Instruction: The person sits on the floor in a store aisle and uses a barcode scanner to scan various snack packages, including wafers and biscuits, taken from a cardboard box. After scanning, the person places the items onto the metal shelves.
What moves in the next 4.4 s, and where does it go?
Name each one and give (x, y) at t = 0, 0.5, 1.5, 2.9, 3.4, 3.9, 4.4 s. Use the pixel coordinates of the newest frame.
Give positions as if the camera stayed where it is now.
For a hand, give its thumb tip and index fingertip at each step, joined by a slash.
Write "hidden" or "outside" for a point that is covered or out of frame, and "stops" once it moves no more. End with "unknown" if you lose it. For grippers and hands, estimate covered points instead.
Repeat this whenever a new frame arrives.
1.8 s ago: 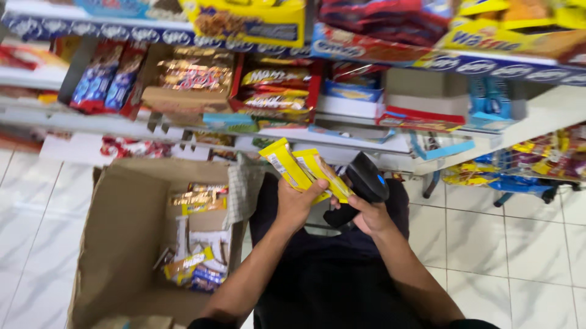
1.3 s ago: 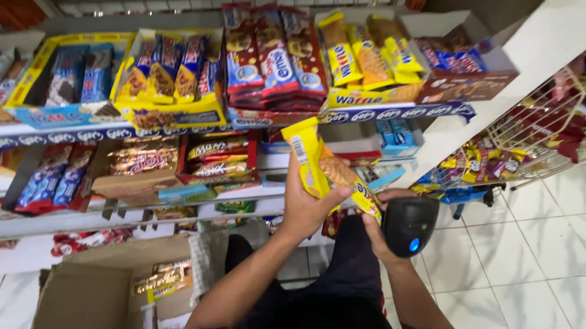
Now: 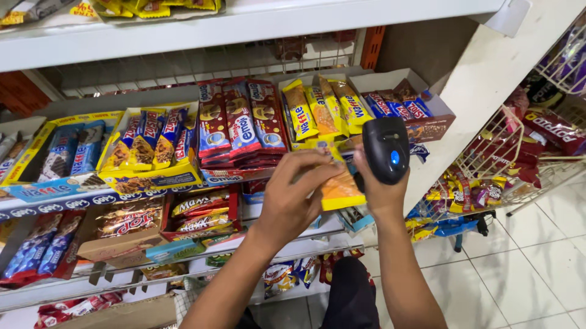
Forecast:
black barcode scanner: (385, 150) (388, 161) (369, 161) outside outside outside outside
yellow waffle bar: (338, 179) (324, 154) (317, 104) hidden hidden hidden hidden
left hand: (320, 184)/(336, 168) (321, 162)/(330, 147) (332, 156)/(328, 124) outside outside outside outside
right hand: (356, 156)/(366, 145) (357, 164)/(366, 152) (342, 165)/(353, 143) outside outside outside outside

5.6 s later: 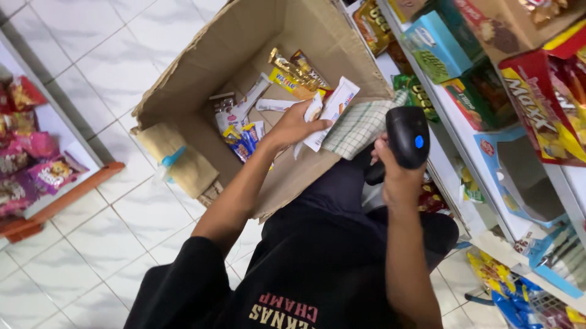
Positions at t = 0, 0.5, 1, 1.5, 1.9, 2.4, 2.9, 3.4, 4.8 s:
black barcode scanner: (406, 139) (403, 139) (411, 163) (446, 173) (439, 183) (450, 187) (448, 189) (446, 190) (428, 189)
white waffle bar: (332, 112) (408, 128) (431, 146) (460, 170) (483, 172) (486, 182) (476, 181) (476, 180) (502, 154)
white waffle bar: (311, 114) (358, 125) (375, 139) (404, 163) (408, 162) (413, 168) (406, 165) (412, 178) (412, 187)
green checkered cloth: (362, 126) (386, 132) (381, 159) (397, 149) (399, 191) (410, 194) (414, 195) (408, 185) (389, 228)
left hand: (329, 124)/(327, 111) (367, 137)/(357, 128) (377, 148)/(377, 142) (394, 172)/(398, 156) (407, 165)/(411, 146) (412, 173)/(416, 156) (407, 164)/(406, 157) (406, 195)/(412, 173) (416, 145)/(412, 130)
right hand: (377, 144)/(388, 134) (375, 141)/(386, 135) (381, 167)/(396, 148) (408, 162)/(430, 157) (398, 179)/(423, 164) (412, 181)/(439, 166) (410, 182)/(430, 173) (416, 184)/(429, 176) (394, 205)/(407, 174)

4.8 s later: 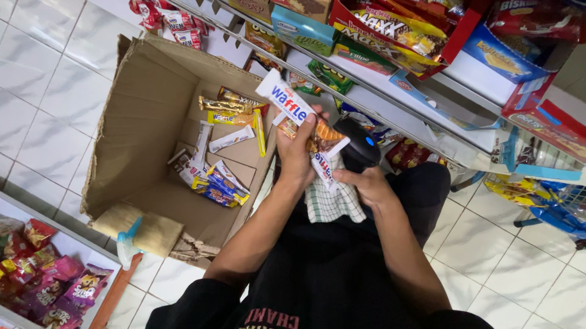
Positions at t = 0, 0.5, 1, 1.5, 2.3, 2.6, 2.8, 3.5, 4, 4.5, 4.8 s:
black barcode scanner: (358, 143) (375, 144) (408, 142) (385, 134) (384, 134) (372, 139) (362, 143) (368, 136) (365, 104) (346, 99) (336, 105)
white waffle bar: (295, 107) (277, 113) (298, 138) (320, 143) (318, 147) (307, 135) (305, 138) (306, 154) (203, 136) (175, 123) (249, 125)
white waffle bar: (316, 157) (313, 156) (342, 132) (341, 135) (344, 143) (332, 136) (331, 134) (327, 148) (225, 133) (202, 120) (268, 128)
green checkered cloth: (333, 199) (341, 191) (356, 175) (351, 177) (348, 166) (341, 167) (332, 172) (332, 174) (285, 140) (289, 140) (296, 139)
left hand: (311, 116)/(304, 105) (261, 105)/(270, 99) (309, 130)/(311, 123) (345, 152)/(342, 146) (340, 152)/(337, 137) (326, 140)/(325, 129) (322, 140)/(321, 129) (329, 167)/(329, 144) (224, 146)/(235, 129) (200, 137)/(216, 112) (270, 135)/(268, 123)
right hand: (335, 175)/(336, 141) (352, 172)/(356, 138) (374, 161)/(380, 139) (353, 149)/(367, 129) (351, 142)/(363, 125) (345, 148)/(356, 132) (337, 151)/(347, 135) (335, 148)/(351, 126) (332, 137)/(338, 111) (324, 120)/(327, 101) (319, 120)/(318, 109)

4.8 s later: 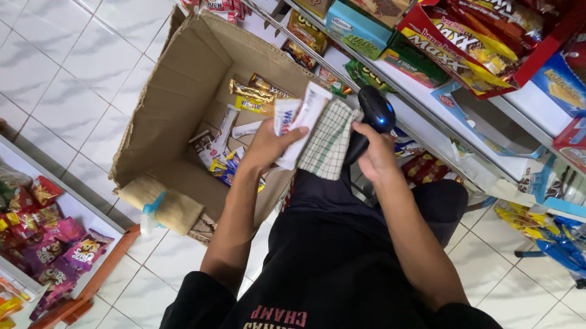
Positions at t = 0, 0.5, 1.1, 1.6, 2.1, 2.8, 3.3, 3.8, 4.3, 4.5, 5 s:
black barcode scanner: (375, 112) (373, 117) (330, 84) (379, 122) (369, 118) (412, 175) (431, 193) (444, 179) (449, 178) (434, 177) (427, 176)
white waffle bar: (286, 119) (271, 118) (185, 135) (275, 108) (256, 98) (346, 143) (376, 159) (378, 160) (365, 175) (369, 178) (396, 168)
white waffle bar: (304, 124) (298, 122) (223, 122) (297, 121) (278, 104) (373, 149) (400, 161) (397, 170) (403, 180) (397, 181) (386, 183)
green checkered cloth: (330, 140) (327, 141) (280, 128) (330, 138) (318, 126) (324, 135) stops
left hand: (305, 131)/(304, 120) (294, 130)/(293, 115) (228, 160)/(232, 111) (299, 117)/(300, 109) (280, 104)/(279, 98) (368, 164)/(370, 138) (387, 179)/(393, 155) (396, 180)/(397, 157) (379, 160)/(393, 159) (384, 166)/(395, 162) (389, 184)/(398, 150)
right hand: (356, 125)/(355, 114) (357, 135)/(357, 112) (311, 136)/(284, 88) (358, 131)/(354, 119) (342, 129)/(350, 119) (390, 190)/(409, 162) (410, 210)/(428, 178) (412, 190)/(426, 175) (414, 180)/(433, 167) (404, 179)/(417, 173) (396, 179)/(409, 170)

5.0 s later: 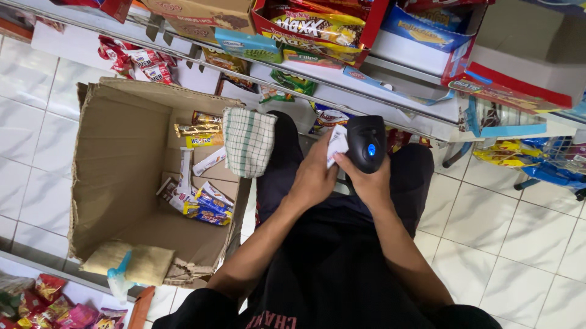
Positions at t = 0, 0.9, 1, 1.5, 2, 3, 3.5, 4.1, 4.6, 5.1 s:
black barcode scanner: (365, 143) (388, 135) (386, 135) (376, 142) (381, 141) (360, 161) (387, 142) (406, 139) (347, 124) (162, 128)
white waffle bar: (335, 146) (337, 168) (336, 170) (307, 139) (309, 150) (301, 139) (316, 145) (317, 150) (234, 119) outside
white waffle bar: (335, 163) (320, 172) (320, 173) (332, 161) (312, 138) (295, 126) (313, 128) (314, 127) (249, 157) (36, 54)
left hand: (337, 163)/(330, 129) (343, 182)/(342, 172) (342, 183)/(343, 172) (319, 138)/(319, 131) (333, 150)/(322, 139) (319, 139)/(314, 129) (337, 148)/(331, 137) (342, 155)/(340, 142) (240, 124)/(231, 105) (50, 36)/outside
right hand: (338, 157)/(349, 144) (358, 157)/(367, 138) (357, 157)/(367, 138) (350, 156)/(360, 141) (351, 150)/(362, 138) (341, 178)/(345, 168) (358, 156)/(369, 142) (369, 148)/(384, 134) (300, 130)/(307, 112) (135, 100)/(125, 79)

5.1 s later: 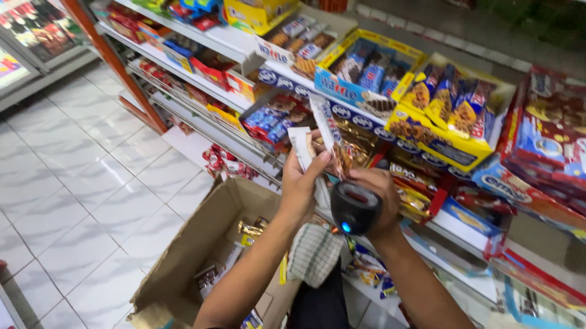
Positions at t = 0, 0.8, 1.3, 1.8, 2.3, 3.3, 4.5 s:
black barcode scanner: (354, 207) (304, 93) (324, 95) (342, 96) (345, 94) (295, 157) (270, 265)
white waffle bar: (330, 135) (290, 40) (294, 36) (294, 36) (294, 36) hidden hidden
white waffle bar: (305, 155) (274, 91) (264, 65) (297, 69) (313, 50) hidden hidden
left hand: (326, 154)/(322, 130) (277, 72)/(285, 67) (274, 55)/(271, 56) (290, 88)/(291, 69) (294, 74)/(298, 53) (272, 170)/(271, 164) (243, 274)/(236, 263)
right hand: (343, 190)/(356, 181) (292, 108)/(301, 82) (301, 110)/(308, 93) (318, 105)/(319, 81) (320, 104)/(324, 78) (279, 169)/(281, 157) (282, 269)/(271, 266)

